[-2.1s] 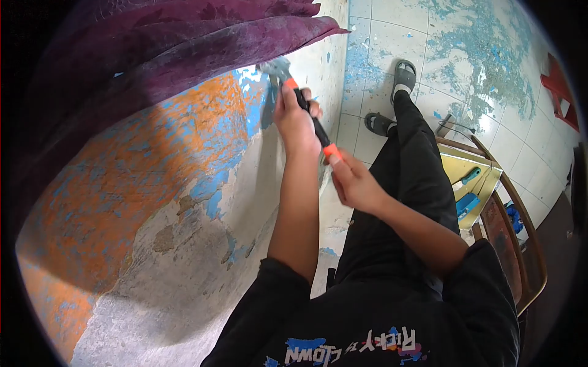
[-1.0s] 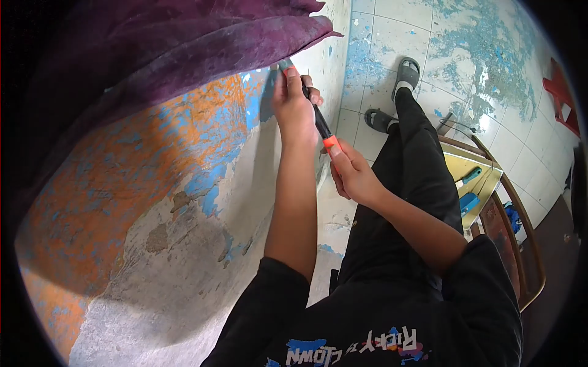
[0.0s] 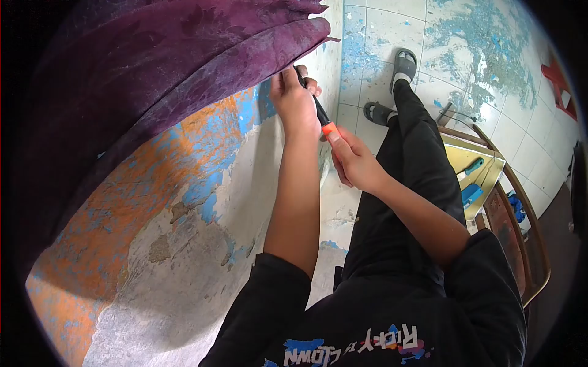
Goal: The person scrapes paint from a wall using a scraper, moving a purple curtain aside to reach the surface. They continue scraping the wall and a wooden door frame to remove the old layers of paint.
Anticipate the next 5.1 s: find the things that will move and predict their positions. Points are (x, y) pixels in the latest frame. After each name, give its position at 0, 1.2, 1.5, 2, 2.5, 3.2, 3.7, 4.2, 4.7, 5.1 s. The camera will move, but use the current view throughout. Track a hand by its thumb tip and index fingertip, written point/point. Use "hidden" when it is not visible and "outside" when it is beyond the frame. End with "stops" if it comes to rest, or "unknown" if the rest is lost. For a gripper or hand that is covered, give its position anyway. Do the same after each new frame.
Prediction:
paint scraper with black and orange handle: (311, 99) (313, 119) (324, 139) (311, 162) (317, 106) (270, 88) (248, 68) (268, 84) (273, 97) (283, 116)
left hand: (287, 65)/(296, 67) (289, 89)/(302, 85) (296, 123)/(312, 116) (277, 163)/(302, 142) (275, 122)/(280, 97) (256, 100)/(266, 89) (241, 74)/(259, 72) (253, 85)/(266, 71) (275, 95)/(287, 70) (271, 94)/(290, 65)
right hand: (332, 135)/(324, 147) (335, 151)/(335, 155) (364, 171)/(373, 163) (416, 191)/(425, 151) (455, 97)/(416, 41) (293, 57)/(274, 46) (231, 17)/(230, 26) (281, 51)/(257, 55) (301, 75)/(275, 64) (311, 109)/(283, 94)

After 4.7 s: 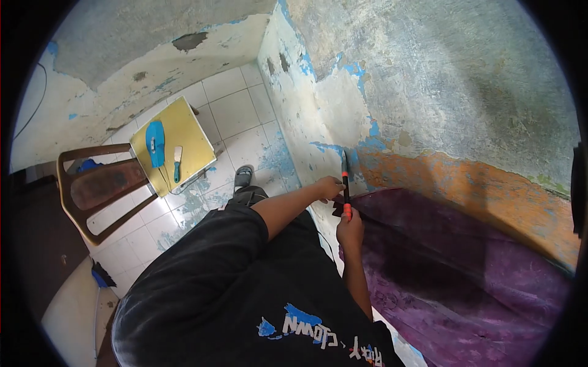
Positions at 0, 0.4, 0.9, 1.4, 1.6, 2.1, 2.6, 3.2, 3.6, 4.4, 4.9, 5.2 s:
left hand: (345, 185)/(341, 189) (347, 186)/(341, 192) (345, 194)/(335, 199) (355, 184)/(349, 187) (357, 184)/(353, 187) (354, 183)/(351, 186) (351, 189)/(348, 185) (352, 189)/(348, 190) (355, 186)/(351, 188) (352, 192)/(349, 186) (356, 191)/(354, 188) (357, 192)/(356, 189)
right hand: (344, 213)/(350, 209) (339, 206)/(346, 201) (338, 209)/(344, 204) (345, 223)/(355, 213) (347, 224)/(355, 215) (345, 218)/(349, 211) (343, 220)/(345, 215) (346, 221)/(346, 218) (350, 217)/(351, 212) (346, 219)/(349, 213) (355, 219)/(354, 215) (359, 219)/(358, 215)

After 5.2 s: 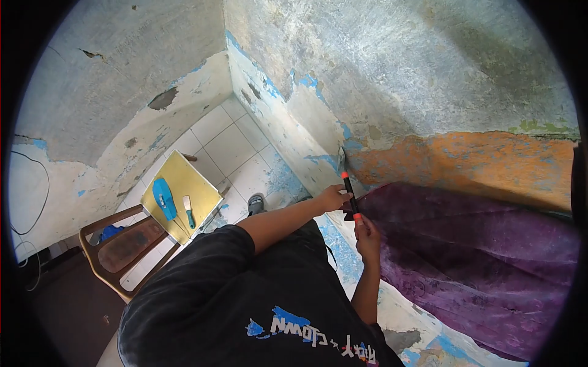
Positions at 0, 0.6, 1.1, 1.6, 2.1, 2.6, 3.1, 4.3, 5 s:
paint scraper with black and orange handle: (350, 190) (353, 191) (352, 189) (351, 186) (348, 186) (351, 189) (347, 176) (341, 174) (339, 174)
left hand: (350, 195)/(351, 193) (354, 194)/(353, 194) (354, 190)/(353, 191) (353, 182)/(352, 188) (351, 187)/(347, 191) (352, 182)/(351, 184) (350, 176)/(349, 177) (344, 176)/(344, 172) (342, 177)/(343, 172)
right hand: (359, 221)/(358, 217) (366, 222)/(364, 218) (363, 221)/(362, 216) (363, 211)/(362, 210) (358, 219)/(358, 213) (352, 225)/(354, 218) (348, 216)/(349, 210) (338, 213)/(343, 205) (334, 212)/(338, 204)

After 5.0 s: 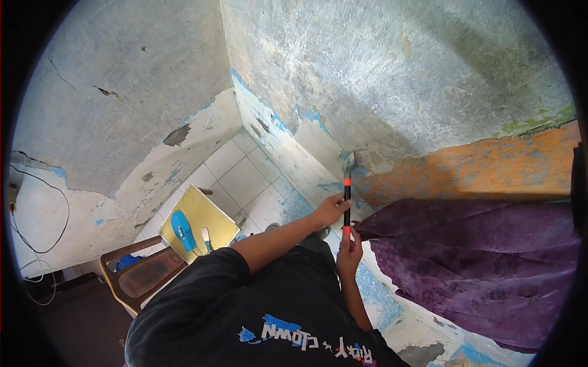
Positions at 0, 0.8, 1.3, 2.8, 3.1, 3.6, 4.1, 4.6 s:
paint scraper with black and orange handle: (347, 199) (344, 193) (341, 184) (355, 195) (351, 192) (341, 190) (339, 184) (342, 188)
left hand: (350, 202)/(351, 197) (349, 193)/(349, 189) (347, 184)/(347, 184) (355, 177)/(354, 177) (350, 174)/(348, 175) (344, 169)/(344, 173) (344, 165)/(342, 166) (346, 169)/(345, 172)
right hand: (346, 235)/(349, 228) (343, 228)/(346, 221) (344, 221)/(346, 214) (357, 229)/(357, 224) (355, 225)/(352, 222) (339, 221)/(338, 220) stops

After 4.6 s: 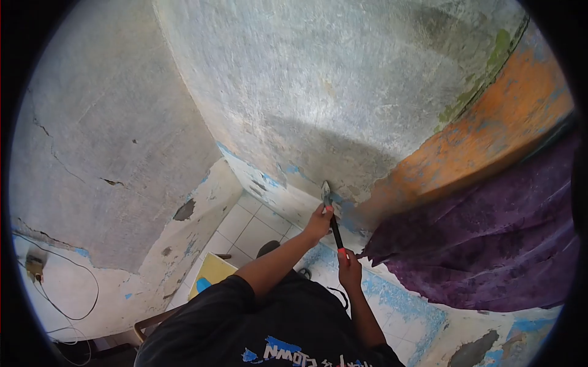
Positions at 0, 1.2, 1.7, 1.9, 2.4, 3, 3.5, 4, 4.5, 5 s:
paint scraper with black and orange handle: (334, 225) (337, 224) (344, 227) (317, 210) (316, 207) (300, 200) (305, 206) (306, 208) (306, 204) (302, 199)
left hand: (333, 207)/(334, 209) (334, 207)/(335, 209) (338, 211)/(341, 213) (310, 194)/(315, 195) (308, 191)/(314, 192) (297, 185)/(304, 189) (299, 186)/(305, 194) (297, 187)/(303, 194) (298, 183)/(303, 193) (292, 180)/(297, 189)
right hand: (340, 254)/(343, 251) (346, 252)/(348, 249) (354, 255)/(355, 252) (330, 236)/(333, 232) (327, 235)/(329, 233) (307, 232)/(310, 231) (310, 237)/(313, 238) (311, 238)/(314, 242) (315, 232)/(315, 240) (313, 228)/(319, 233)

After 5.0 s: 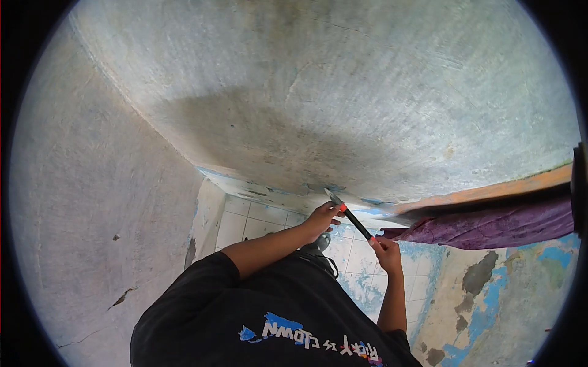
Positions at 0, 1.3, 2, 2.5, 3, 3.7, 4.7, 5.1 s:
paint scraper with black and orange handle: (352, 218) (350, 221) (351, 220) (349, 222) (347, 219) (337, 214) (332, 215) (326, 216)
left hand: (341, 205)/(343, 210) (339, 210)/(342, 214) (341, 210)/(343, 215) (341, 212)/(342, 217) (338, 207)/(340, 213) (324, 201)/(332, 205) (320, 202)/(328, 205) (316, 204)/(323, 209)
right hand: (372, 242)/(374, 242) (369, 242)/(366, 250) (370, 243)/(370, 251) (368, 244)/(366, 254) (367, 244)/(370, 246) (361, 242)/(367, 238) (353, 246)/(357, 239) (347, 243)/(351, 236)

